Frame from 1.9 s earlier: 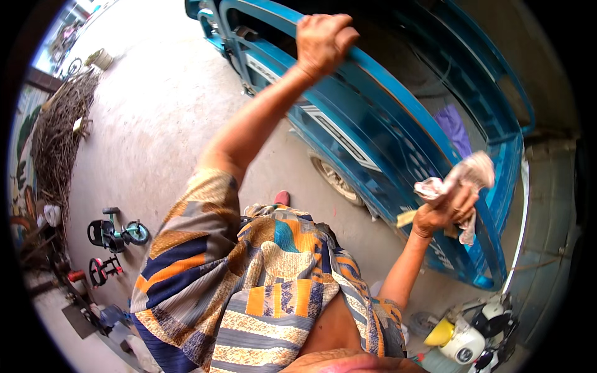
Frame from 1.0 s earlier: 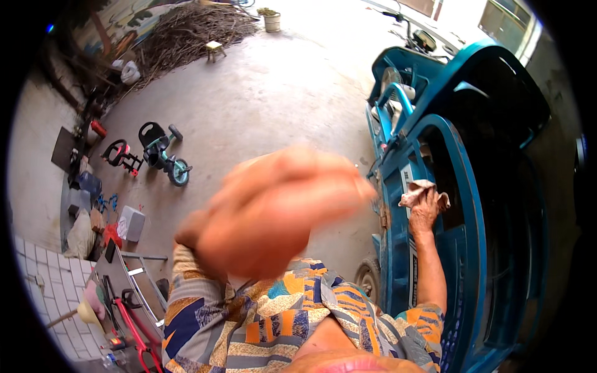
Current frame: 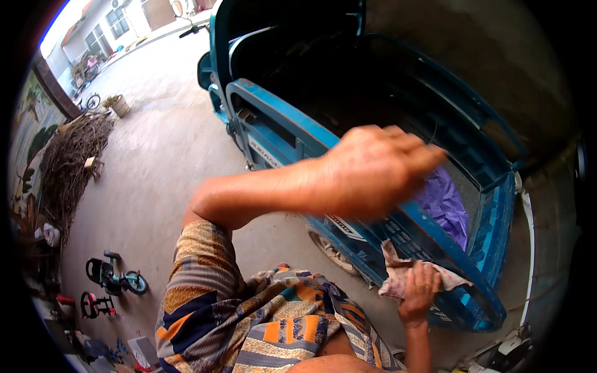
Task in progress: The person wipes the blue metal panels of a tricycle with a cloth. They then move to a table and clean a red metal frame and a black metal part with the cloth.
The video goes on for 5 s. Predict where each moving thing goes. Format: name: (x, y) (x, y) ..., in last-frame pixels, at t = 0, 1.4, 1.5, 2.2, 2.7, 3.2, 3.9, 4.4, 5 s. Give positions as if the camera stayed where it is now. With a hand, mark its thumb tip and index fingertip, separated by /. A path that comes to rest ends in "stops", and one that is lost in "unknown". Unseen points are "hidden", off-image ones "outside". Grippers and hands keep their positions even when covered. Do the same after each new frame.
pink-and-white patterned cloth: (410, 276) (443, 254) (453, 259) (495, 298) (462, 317) (484, 307) (487, 276) (494, 244) (498, 216)
left hand: (408, 183)/(434, 153) (333, 119)/(329, 115) (366, 143)/(365, 135) (422, 174)/(408, 170) (382, 148)/(373, 145) (470, 235)/(467, 222) (477, 264)/(470, 255) (480, 273)/(470, 262) (492, 252)/(484, 241)
right hand: (409, 287)/(413, 269) (469, 250)/(467, 255) (473, 258)/(473, 262) (505, 304)/(495, 305) (470, 314)/(473, 309) (488, 305)/(490, 300) (488, 269)/(485, 264) (496, 232)/(492, 229) (499, 204)/(495, 201)

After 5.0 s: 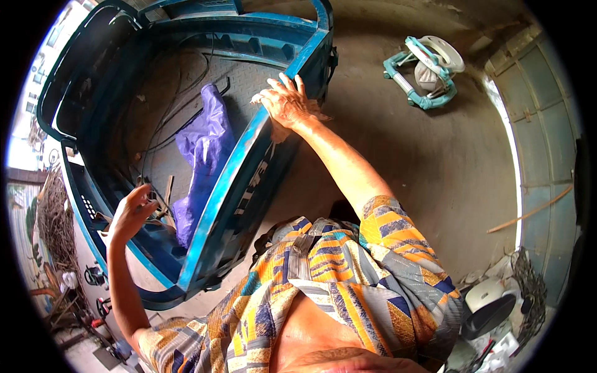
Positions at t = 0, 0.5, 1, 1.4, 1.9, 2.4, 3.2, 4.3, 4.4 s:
pink-and-white patterned cloth: (283, 117) (307, 73) (338, 62) (322, 10) (328, 22) (318, 4) (231, 10) (205, 14) (202, 17)
left hand: (155, 203)/(150, 187) (252, 107)/(246, 120) (256, 116)/(251, 125) (255, 121)/(249, 131) (289, 67)/(280, 65) (295, 54)/(288, 56) (295, 63)/(288, 64) (250, 2)/(250, 10) (250, 1)/(250, 10)
right hand: (262, 99)/(261, 97) (289, 59)/(286, 57) (344, 48)/(342, 50) (319, 13)/(320, 8) (327, 23)/(329, 18) (311, 2)/outside (218, 1)/(209, 3) (187, 11)/(185, 17) (184, 14)/(182, 19)

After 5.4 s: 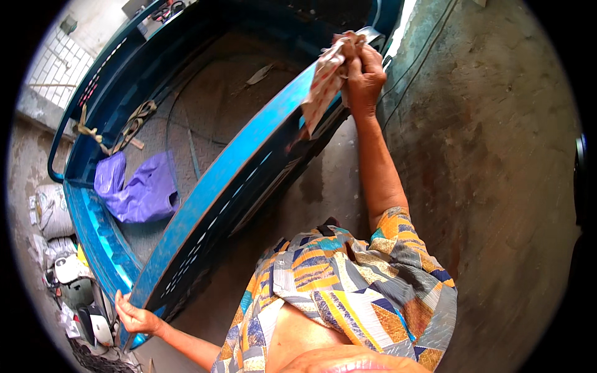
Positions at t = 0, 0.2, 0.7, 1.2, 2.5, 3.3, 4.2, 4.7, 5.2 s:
pink-and-white patterned cloth: (328, 76) (369, 49) (366, 44) (380, 21) (395, 31) (382, 23) (370, 60) (262, 122) (208, 150)
left hand: (118, 301)/(115, 291) (114, 300)/(114, 292) (110, 299)/(110, 293) (114, 303)/(114, 298) (109, 309)/(111, 301) (108, 303)/(108, 296) (109, 297)/(110, 290) (141, 263)/(127, 258) (226, 250)/(211, 238)
right hand: (353, 54)/(355, 46) (390, 33)/(395, 28) (371, 25)/(363, 27) (394, 7)/(392, 7) (387, 33)/(383, 24) (375, 31)/(373, 17) (359, 52)/(370, 37) (249, 141)/(235, 117) (205, 216)/(177, 201)

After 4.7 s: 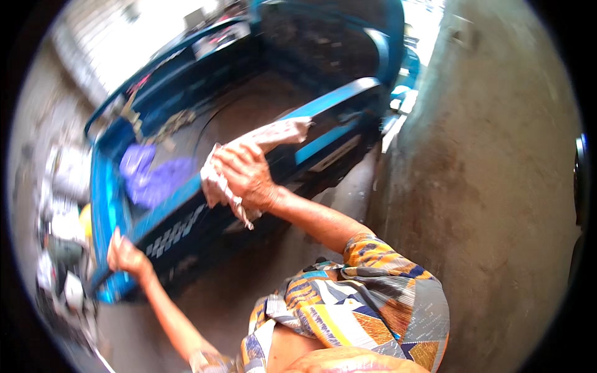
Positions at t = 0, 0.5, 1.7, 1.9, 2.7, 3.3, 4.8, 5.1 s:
pink-and-white patterned cloth: (238, 163) (197, 173) (118, 248) (102, 268) (163, 243) (162, 299) (143, 299) (149, 300)
left hand: (125, 233)/(118, 226) (191, 254)/(188, 241) (121, 241)/(111, 242) (104, 265)/(108, 267) (181, 241)/(164, 236) (162, 296)/(161, 291) (141, 300)/(148, 298) (134, 297)/(139, 293)
right hand: (224, 176)/(215, 154) (180, 221)/(162, 202) (221, 141)/(225, 137) (224, 136)/(228, 132) (237, 125)/(234, 121) (245, 114)/(243, 109) (144, 289)/(131, 280) (161, 296)/(161, 295)

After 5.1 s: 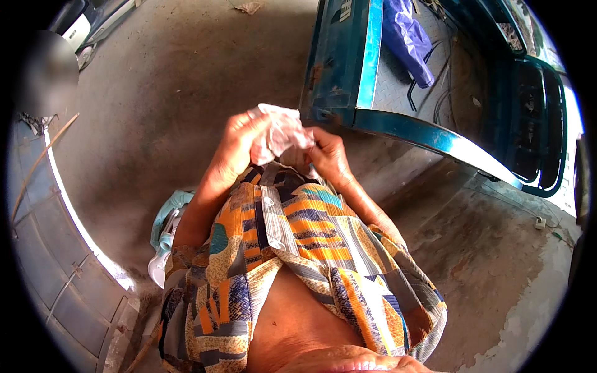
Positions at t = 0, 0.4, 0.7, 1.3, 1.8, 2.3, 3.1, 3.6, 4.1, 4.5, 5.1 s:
pink-and-white patterned cloth: (280, 133) (286, 118) (305, 101) (385, 71) (358, 19) outside outside outside outside outside outside
left hand: (268, 112)/(285, 115) (273, 118)/(278, 122) (269, 114)/(274, 117) (215, 97)/(221, 98) (185, 112)/(190, 111) (193, 65)/(198, 65) (166, 24)/(172, 24) (174, 2)/(179, 3) (178, 4)/(181, 6) outside outside
right hand: (300, 144)/(297, 138) (298, 131)/(303, 102) (330, 117)/(323, 99) (404, 83)/(401, 72) (374, 22)/(372, 13) outside outside outside outside outside outside

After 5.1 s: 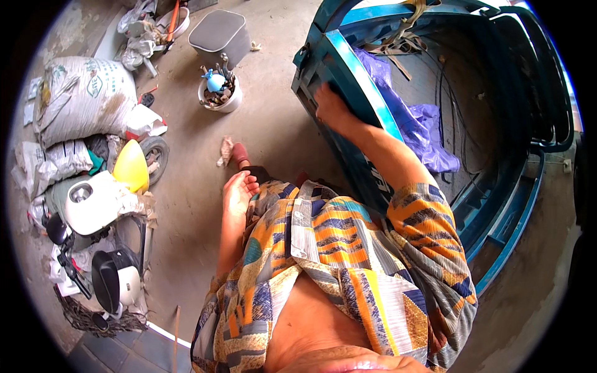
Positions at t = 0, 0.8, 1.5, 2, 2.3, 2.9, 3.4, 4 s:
pink-and-white patterned cloth: (319, 101) (336, 77) (377, 165) (419, 223) (396, 165) (386, 140) (345, 80) (360, 34)
left hand: (240, 173)/(245, 173) (198, 92)/(202, 95) (319, 72)/(326, 65) (374, 83)/(369, 78) (378, 84)/(379, 75) (282, 56)/(288, 42) (275, 55)/(287, 49) (256, 46)/(262, 44)
right hand: (323, 107)/(325, 103) (350, 87)/(356, 84) (388, 181)/(392, 179) (426, 213)/(430, 214) (385, 137)/(399, 126) (386, 129)/(398, 120) (361, 59)/(358, 66) (360, 28)/(383, 22)

